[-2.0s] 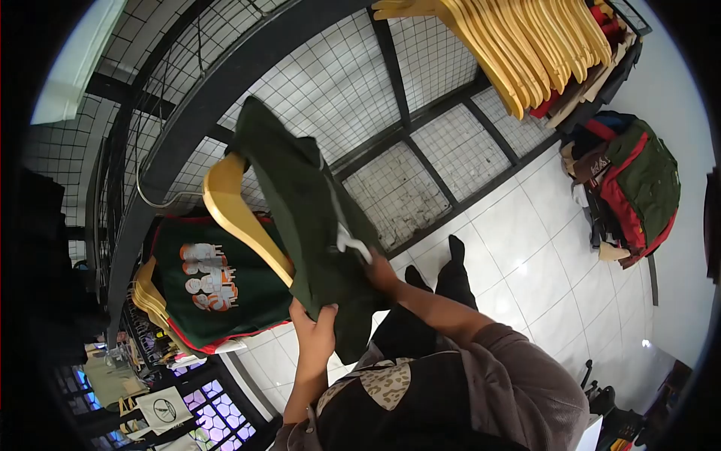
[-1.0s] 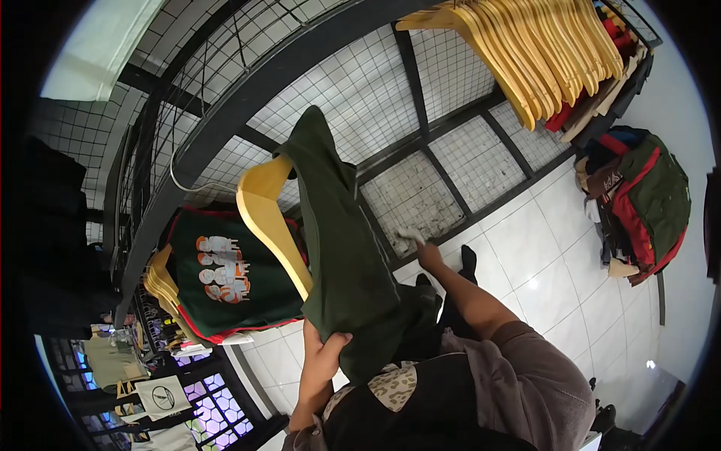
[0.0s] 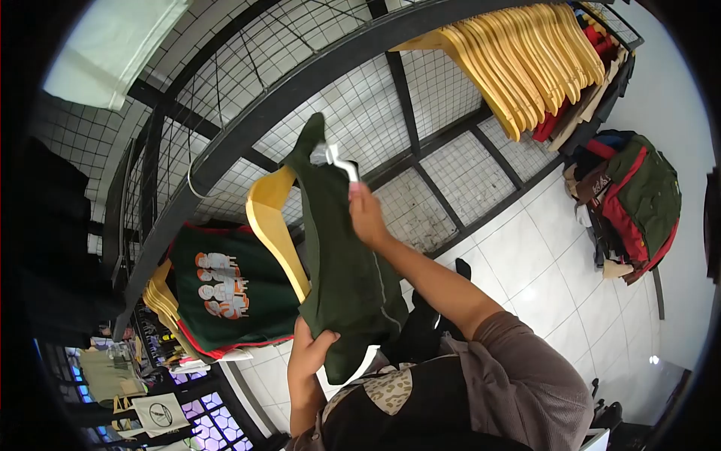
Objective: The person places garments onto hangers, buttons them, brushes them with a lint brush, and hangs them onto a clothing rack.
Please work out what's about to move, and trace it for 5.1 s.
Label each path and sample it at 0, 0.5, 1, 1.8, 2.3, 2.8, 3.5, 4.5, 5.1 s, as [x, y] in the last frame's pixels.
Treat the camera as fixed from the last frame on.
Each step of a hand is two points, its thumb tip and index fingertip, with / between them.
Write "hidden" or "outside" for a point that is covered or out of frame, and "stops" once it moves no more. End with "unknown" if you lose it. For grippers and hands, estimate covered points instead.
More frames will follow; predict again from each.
wooden hanger: [264, 205] [266, 203] [255, 201] [262, 204] [257, 209] [257, 205] [247, 207] [252, 215] [258, 212]
white lint brush: [341, 163] [405, 203] [373, 307] [410, 230] [399, 258] [390, 280] [385, 305] [422, 280] [322, 195]
left hand: [332, 337]/[328, 302] [338, 324]/[335, 295] [314, 303]/[319, 284] [312, 313]/[323, 293] [318, 322]/[323, 298] [324, 311]/[327, 292] [314, 307]/[318, 290] [305, 329]/[318, 307] [311, 322]/[319, 300]
right hand: [356, 186]/[351, 197] [398, 223]/[406, 225] [389, 312]/[391, 303] [416, 245]/[422, 243] [398, 232]/[404, 239] [396, 295]/[402, 292] [406, 309]/[404, 302] [428, 276]/[430, 275] [338, 214]/[341, 220]

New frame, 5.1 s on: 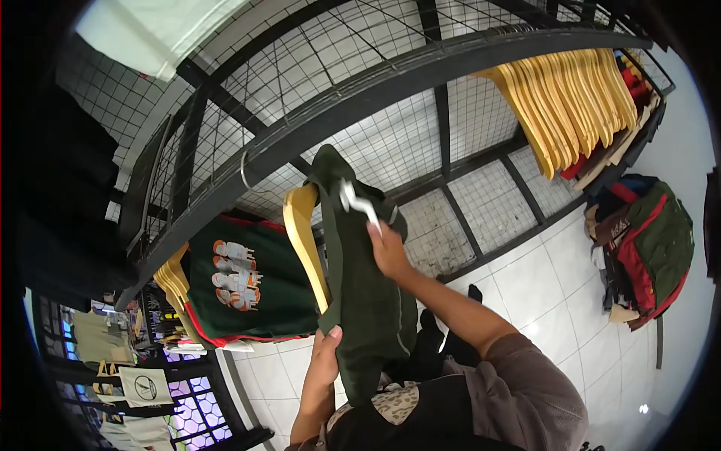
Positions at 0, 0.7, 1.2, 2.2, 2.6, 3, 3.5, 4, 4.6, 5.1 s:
dark green shirt with gray stripe: [363, 276] [356, 271] [359, 259] [365, 258] [371, 266] [371, 272] [370, 260] [375, 252] [368, 255] [379, 260]
wooden hanger: [296, 212] [299, 201] [305, 198] [298, 205] [297, 207] [297, 213] [293, 208] [296, 197] [291, 195] [303, 196]
white lint brush: [358, 204] [373, 263] [387, 309] [377, 229] [373, 197] [437, 300] [424, 318] [413, 301] [399, 309] [424, 236]
left hand: [335, 328]/[343, 308] [332, 307]/[350, 298] [328, 306]/[356, 286] [326, 313]/[351, 289] [324, 315]/[347, 293] [321, 321]/[344, 298] [319, 317]/[343, 294] [336, 302]/[355, 279] [332, 300]/[353, 279] [337, 304]/[361, 281]
right hand: [372, 226]/[373, 232] [382, 282]/[387, 281] [388, 312]/[390, 303] [458, 307]/[463, 304] [390, 215]/[390, 216] [444, 300]/[448, 300] [426, 318]/[432, 317] [415, 317]/[420, 317] [412, 327]/[417, 317] [433, 258]/[433, 265]

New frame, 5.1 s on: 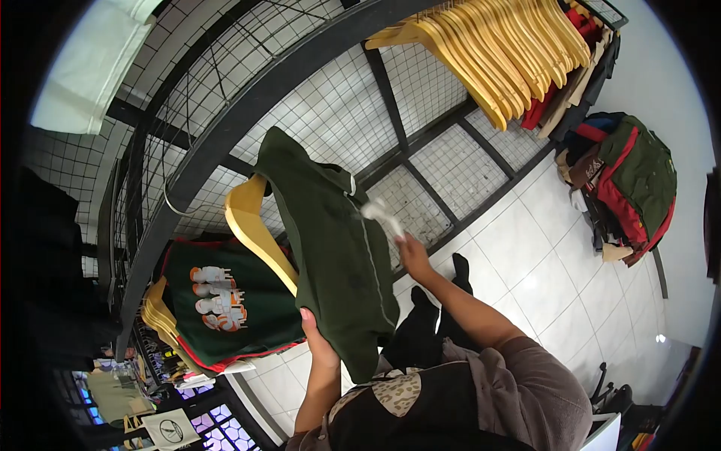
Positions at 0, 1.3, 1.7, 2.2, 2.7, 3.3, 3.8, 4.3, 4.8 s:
dark green shirt with gray stripe: [332, 254] [307, 275] [308, 283] [304, 286] [309, 266] [323, 255] [322, 262] [318, 264] [320, 255]
wooden hanger: [242, 209] [239, 225] [240, 224] [241, 218] [252, 200] [242, 201] [241, 210] [240, 226] [243, 234]
white lint brush: [384, 218] [373, 195] [350, 224] [335, 264] [364, 307] [372, 304] [378, 276] [379, 222] [366, 210]
left hand: [298, 308]/[321, 280] [261, 326]/[284, 307] [255, 323]/[279, 307] [262, 318]/[290, 299] [275, 301]/[307, 287] [277, 298]/[302, 277] [282, 311]/[310, 284] [279, 327]/[302, 301] [280, 329]/[308, 314]
right hand: [398, 237]/[401, 245] [376, 220]/[380, 226] [367, 246]/[370, 241] [354, 286]/[356, 274] [383, 300]/[386, 294] [394, 306]/[394, 298] [386, 294]/[387, 288] [389, 241]/[387, 251] [374, 229]/[378, 235]

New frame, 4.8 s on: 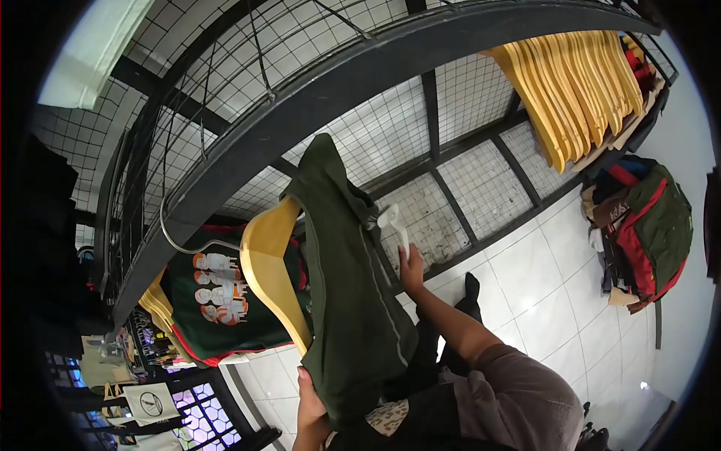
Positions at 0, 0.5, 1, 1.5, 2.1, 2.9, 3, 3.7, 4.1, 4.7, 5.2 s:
dark green shirt with gray stripe: [349, 282] [356, 294] [360, 303] [346, 286] [336, 274] [330, 304] [330, 300] [333, 304] [323, 337] [306, 338] [206, 343]
wooden hanger: [261, 246] [258, 248] [272, 229] [270, 209] [258, 205] [278, 218] [284, 215] [292, 212] [274, 241] [245, 313] [157, 301]
white lint brush: [395, 224] [430, 296] [422, 274] [393, 303] [372, 317] [441, 92] [223, 33] [168, 59] stops
left hand: [297, 363]/[327, 343] [293, 366]/[319, 339] [300, 352]/[333, 323] [296, 328]/[327, 305] [295, 323]/[321, 296] [320, 357]/[286, 332] [309, 348]/[279, 333] [308, 328]/[291, 312] [303, 357]/[288, 342] [301, 379]/[298, 377] [200, 350]/[201, 352]
right hand: [401, 247]/[403, 252] [431, 296]/[434, 296] [417, 293]/[427, 293] [409, 322]/[410, 313] [388, 328]/[389, 317] [451, 217]/[446, 190] [278, 140]/[356, 97] [155, 84]/[189, 17] [83, 301]/[47, 257] [263, 345]/[258, 325] [170, 316]/[171, 307]

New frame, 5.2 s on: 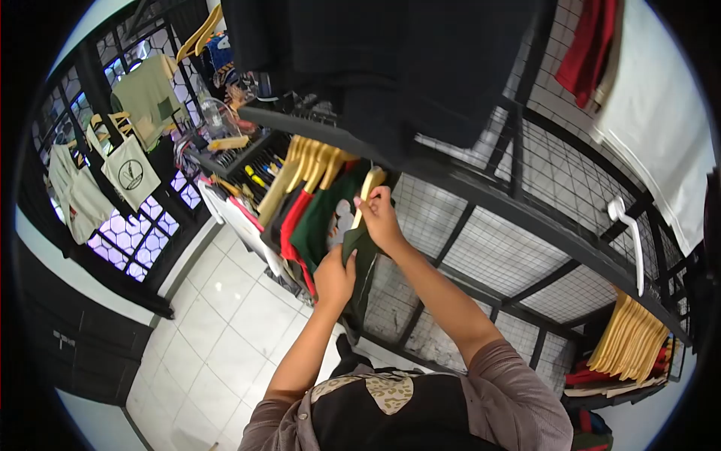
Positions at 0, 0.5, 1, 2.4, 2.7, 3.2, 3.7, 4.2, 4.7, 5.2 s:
wooden hanger: [371, 180] [338, 153] [340, 169] hidden hidden hidden hidden hidden hidden hidden
left hand: [354, 252]/[343, 251] [321, 210]/[313, 210] [328, 219]/[321, 204] outside unknown
right hand: [358, 200]/[371, 198] [332, 169]/[336, 174] [338, 192]/[344, 185] unknown

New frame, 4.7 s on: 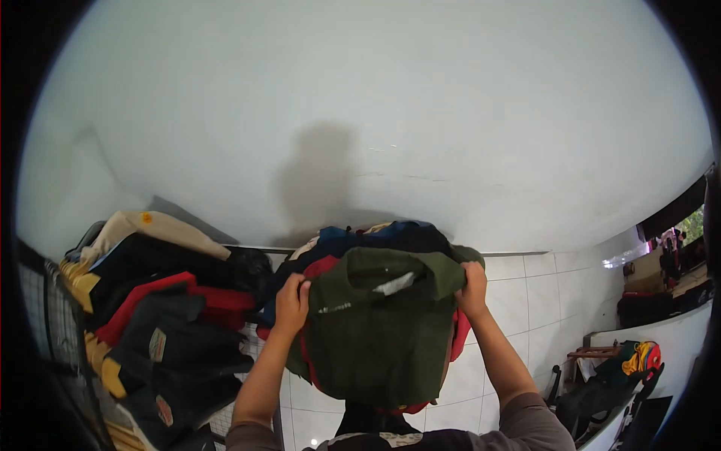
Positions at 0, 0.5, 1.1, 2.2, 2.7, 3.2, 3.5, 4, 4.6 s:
green button-up shirt with chest logos: [379, 325] [345, 445] hidden hidden hidden hidden hidden hidden hidden
left hand: [307, 283]/[304, 280] outside unknown
right hand: [459, 281]/[460, 266] outside unknown

